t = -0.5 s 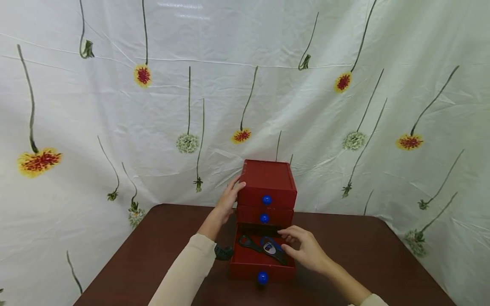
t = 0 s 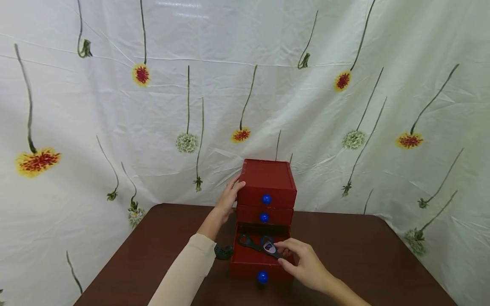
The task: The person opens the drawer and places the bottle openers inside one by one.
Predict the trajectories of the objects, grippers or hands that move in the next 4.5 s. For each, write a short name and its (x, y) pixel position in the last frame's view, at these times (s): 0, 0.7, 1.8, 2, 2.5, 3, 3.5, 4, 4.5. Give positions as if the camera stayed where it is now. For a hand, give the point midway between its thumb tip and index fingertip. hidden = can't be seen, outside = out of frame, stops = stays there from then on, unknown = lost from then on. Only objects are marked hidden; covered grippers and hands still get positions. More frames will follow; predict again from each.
red drawer with blue knob: (263, 258) (263, 258) (264, 254) (263, 252) (262, 248) (262, 240) (262, 235) stops
right hand: (266, 253) (259, 278) (252, 273) (252, 270) (252, 265) (252, 255) (253, 245) (253, 241) (253, 240)

